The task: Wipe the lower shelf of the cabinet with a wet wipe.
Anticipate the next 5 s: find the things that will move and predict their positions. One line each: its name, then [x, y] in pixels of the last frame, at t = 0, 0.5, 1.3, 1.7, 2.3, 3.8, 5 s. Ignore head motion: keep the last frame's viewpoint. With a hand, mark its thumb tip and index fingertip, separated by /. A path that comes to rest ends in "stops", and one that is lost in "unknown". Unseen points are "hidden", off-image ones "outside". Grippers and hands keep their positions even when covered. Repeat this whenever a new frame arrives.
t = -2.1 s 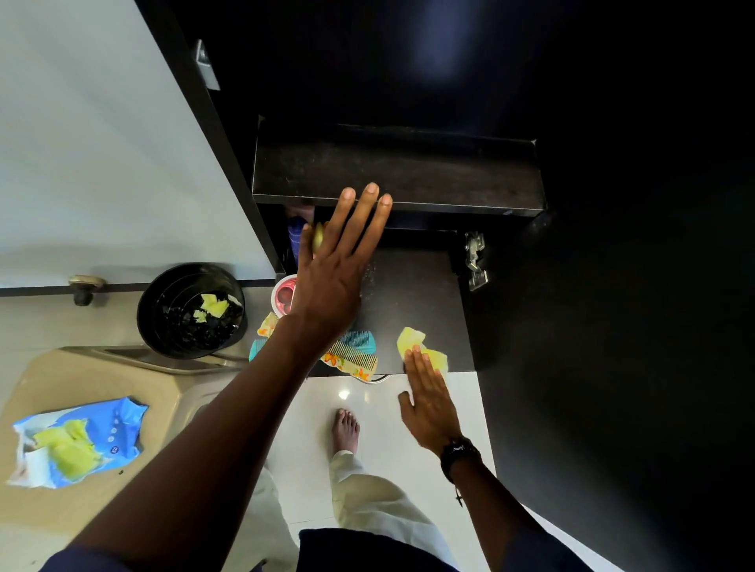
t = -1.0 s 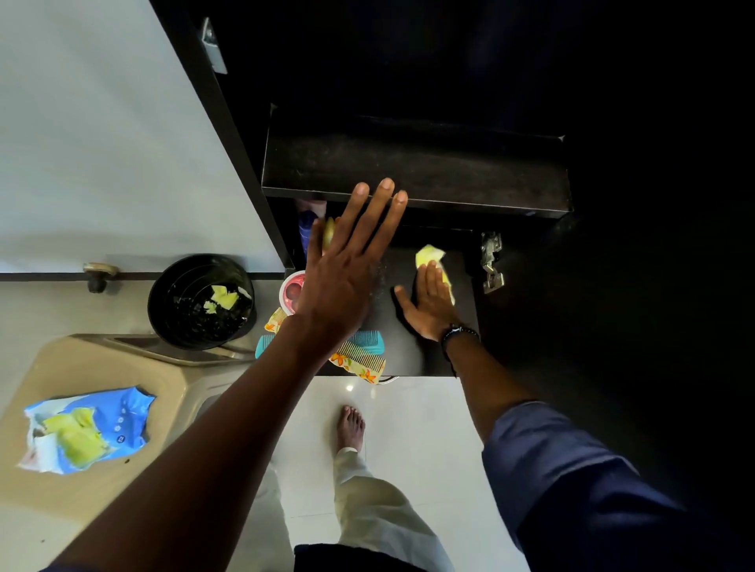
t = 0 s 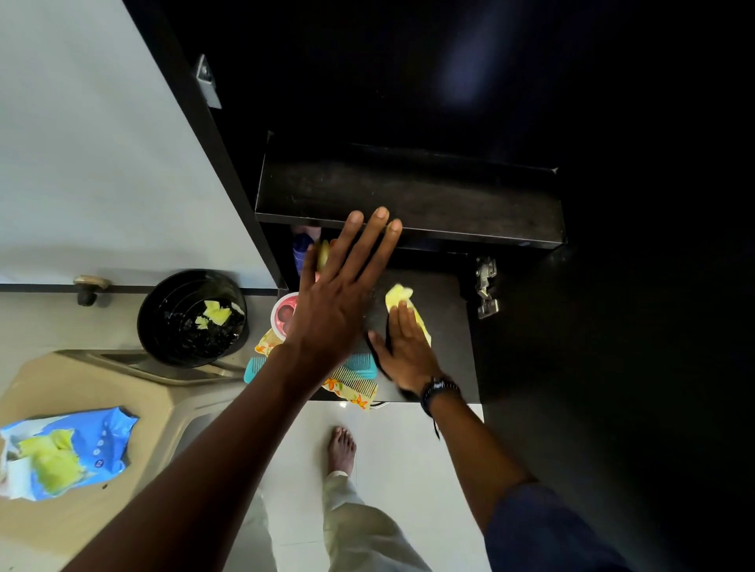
yellow wet wipe: [406, 308] [426, 295] [396, 328] [440, 340] [456, 361] [459, 259] [422, 368]
right hand: [375, 338]/[399, 310] [397, 315]/[416, 291] [374, 350]/[385, 327] [414, 356]/[432, 337] [425, 386]/[439, 369] [431, 272]/[450, 263] [412, 397]/[417, 369]

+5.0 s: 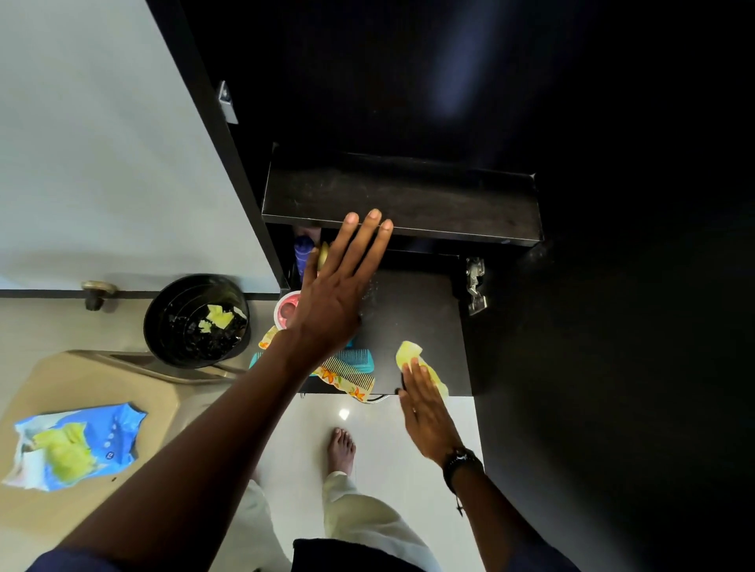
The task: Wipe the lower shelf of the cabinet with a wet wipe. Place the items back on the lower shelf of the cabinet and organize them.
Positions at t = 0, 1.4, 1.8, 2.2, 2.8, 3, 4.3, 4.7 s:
yellow wet wipe: [416, 362] [400, 273] [370, 180] [391, 196] stops
blue bottle: [302, 252] [302, 252] [302, 252] hidden hidden hidden [446, 261] [447, 260]
pink lotion bottle: [308, 233] [308, 233] [308, 233] [308, 233] hidden hidden [457, 265] [457, 269]
left hand: [347, 299]/[380, 224] [343, 335]/[339, 256] [320, 331]/[320, 266] [295, 301]/[308, 243] [302, 267]/[308, 253] [306, 266]/[313, 246] [431, 256]/[436, 248] [449, 257]/[444, 252]
right hand: [407, 387]/[412, 363] [410, 295]/[408, 268] [386, 220]/[376, 185] [341, 277]/[339, 266] [313, 247]/[319, 241] [317, 245]/[319, 240] [465, 257]/[469, 268] [465, 261]/[471, 269]

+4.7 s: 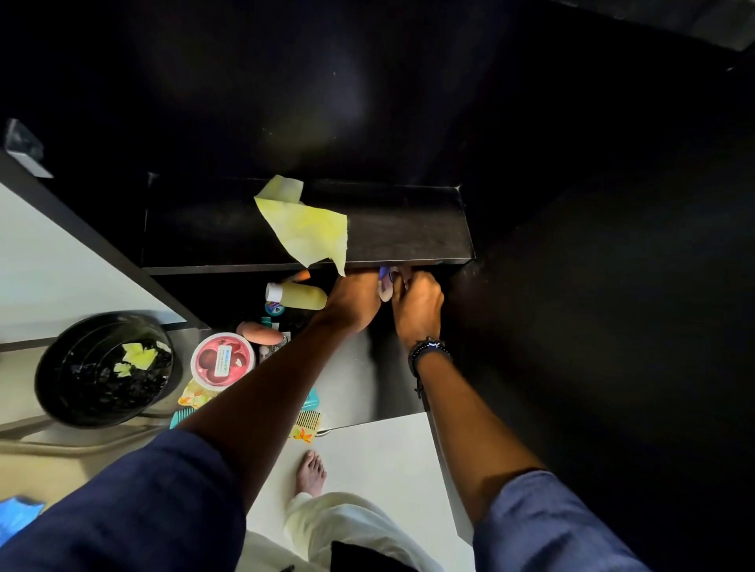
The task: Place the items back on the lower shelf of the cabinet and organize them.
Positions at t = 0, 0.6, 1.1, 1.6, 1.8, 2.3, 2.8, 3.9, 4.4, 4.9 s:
round white jar with red lid: [222, 361] [222, 361] [224, 361] [278, 341] [332, 323] [376, 303] stops
peach oval bottle: [260, 334] [260, 334] [251, 335] [325, 326] [383, 323] [400, 317] [400, 324] [406, 321] stops
yellow bottle with white cap: [297, 295] [297, 295] [297, 295] [297, 295] [297, 295] [297, 295] [310, 299] [350, 319] [399, 343] [403, 346]
small tube with orange cap: [300, 276] [300, 276] [300, 276] [300, 276] [300, 276] [300, 276] [300, 276] hidden [334, 274] [353, 276]
left hand: [383, 278]/[378, 271] [303, 354]/[298, 316] [240, 406]/[215, 331] [285, 377]/[265, 309] [340, 355]/[324, 292] [387, 337]/[371, 284] [314, 311]/[299, 272] [356, 323]/[360, 305] [344, 272]/[320, 285] [350, 282]/[333, 276]
right hand: [400, 279]/[408, 285] [331, 344]/[343, 311] [246, 352]/[237, 325] [326, 341]/[321, 315] [384, 337]/[386, 318] [409, 323]/[412, 302] [399, 337]/[406, 307] [351, 323]/[366, 297] [401, 344]/[412, 331] [406, 346]/[415, 336]

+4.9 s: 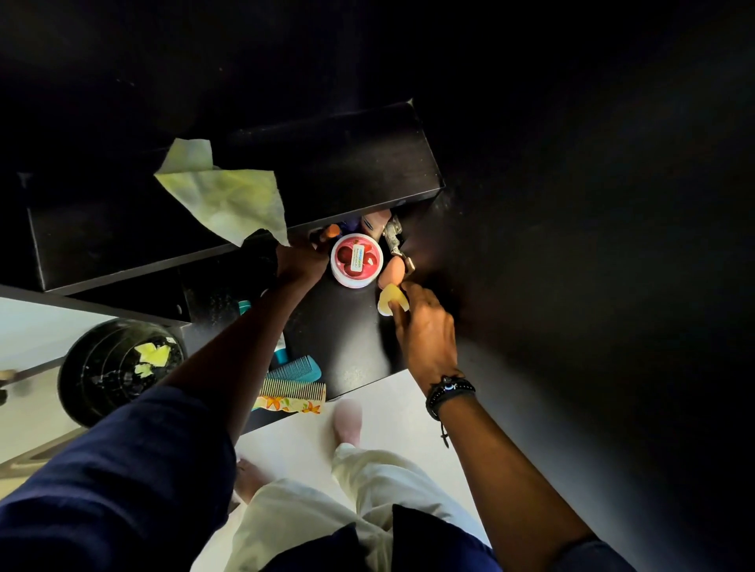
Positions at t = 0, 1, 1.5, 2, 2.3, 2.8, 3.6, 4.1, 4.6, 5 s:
pair of combs, floral and teal: [281, 393] [281, 393] [238, 399] [241, 413] [291, 379] [349, 325] [343, 331] [351, 335] stops
bunch of small ointment tubes: [274, 342] [274, 342] [274, 342] [274, 342] [274, 342] [274, 342] [273, 334] [284, 342] [294, 338] [346, 313]
left hand: [325, 241]/[308, 239] [258, 315]/[241, 293] [225, 412]/[178, 394] [211, 410]/[181, 413] [250, 399]/[203, 391] [293, 359]/[241, 346] [283, 350]/[257, 333] [283, 348]/[271, 339] [303, 342]/[305, 345] [352, 325]/[352, 319]
right hand: [394, 299]/[403, 287] [321, 360]/[330, 330] [286, 407]/[284, 358] [291, 409]/[294, 385] [324, 402]/[329, 393] [369, 360]/[383, 355] [359, 373]/[367, 349] [315, 375]/[318, 350] [315, 351]/[301, 352] [359, 331]/[355, 310]

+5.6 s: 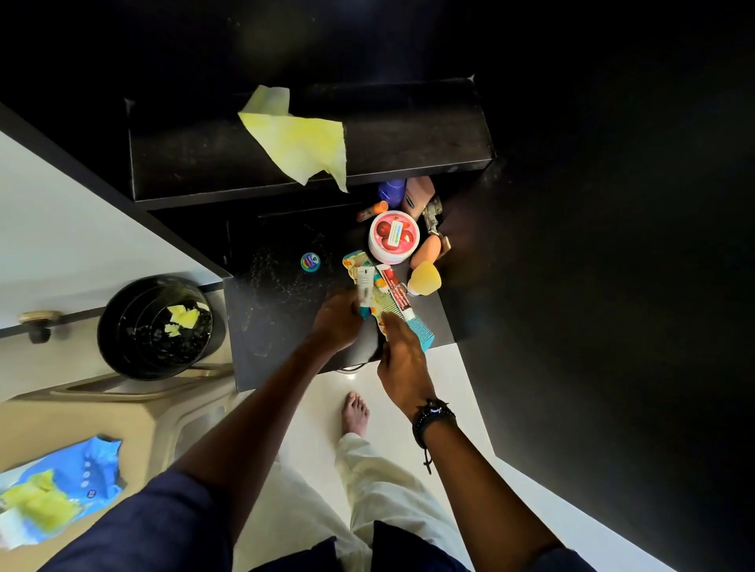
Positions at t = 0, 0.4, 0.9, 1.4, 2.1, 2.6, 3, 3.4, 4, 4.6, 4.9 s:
yellow wet wipe: [297, 140] [297, 140] [297, 140] [297, 140] [297, 140] [297, 140] [282, 163] [307, 334] [314, 328] [282, 311] [268, 346]
small round blue-green balm jar: [310, 262] [310, 262] [311, 260] [328, 282] [397, 241] stops
left hand: [358, 308]/[361, 298] [375, 311]/[376, 299] [335, 284]/[324, 253] [326, 291]/[319, 266] [389, 251]/[392, 220] [333, 254]/[334, 229] [278, 294]/[269, 270] [256, 379]/[223, 351] [251, 382]/[232, 346] [236, 391]/[223, 366] [228, 400]/[218, 374]
right hand: [384, 350]/[384, 313] [390, 352]/[396, 314] [384, 357]/[391, 316] [375, 329]/[380, 290] [393, 319]/[405, 283] [329, 195]/[348, 160] [295, 219]/[297, 206] [316, 379]/[313, 362] [286, 360]/[288, 331] [255, 357]/[249, 320] [253, 393]/[237, 358]

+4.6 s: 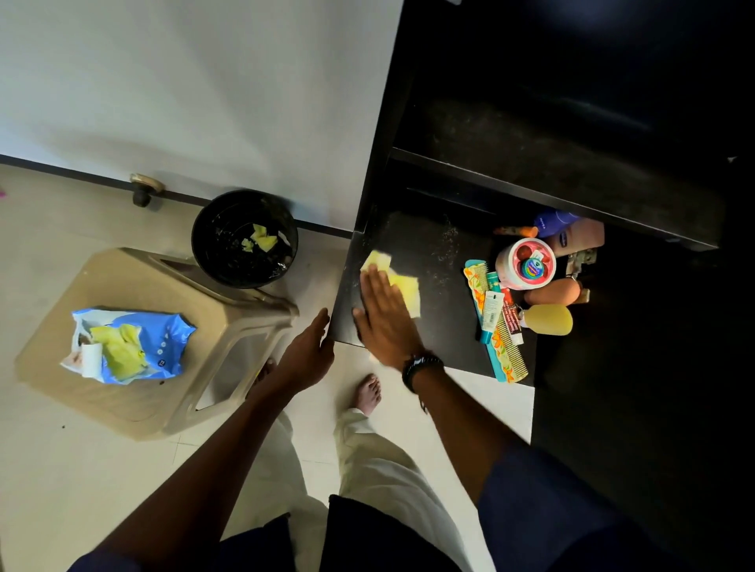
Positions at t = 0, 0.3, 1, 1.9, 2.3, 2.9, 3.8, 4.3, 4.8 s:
yellow wet wipe: [393, 284] [368, 309] [397, 334] [448, 303] [425, 326] [436, 249] [444, 247] [385, 273] [389, 229]
left hand: [327, 337]/[320, 309] [318, 341]/[314, 314] [310, 347]/[310, 322] [353, 345]/[339, 304] [351, 341]/[349, 290] [357, 334]/[352, 280] [355, 333]/[351, 281] stops
right hand: [356, 316]/[363, 280] [343, 347]/[340, 309] [371, 359]/[374, 323] [414, 313]/[428, 289] [410, 377]/[412, 333] [407, 273]/[425, 240] [409, 254]/[442, 235] [376, 307]/[386, 256] [363, 267]/[377, 229]

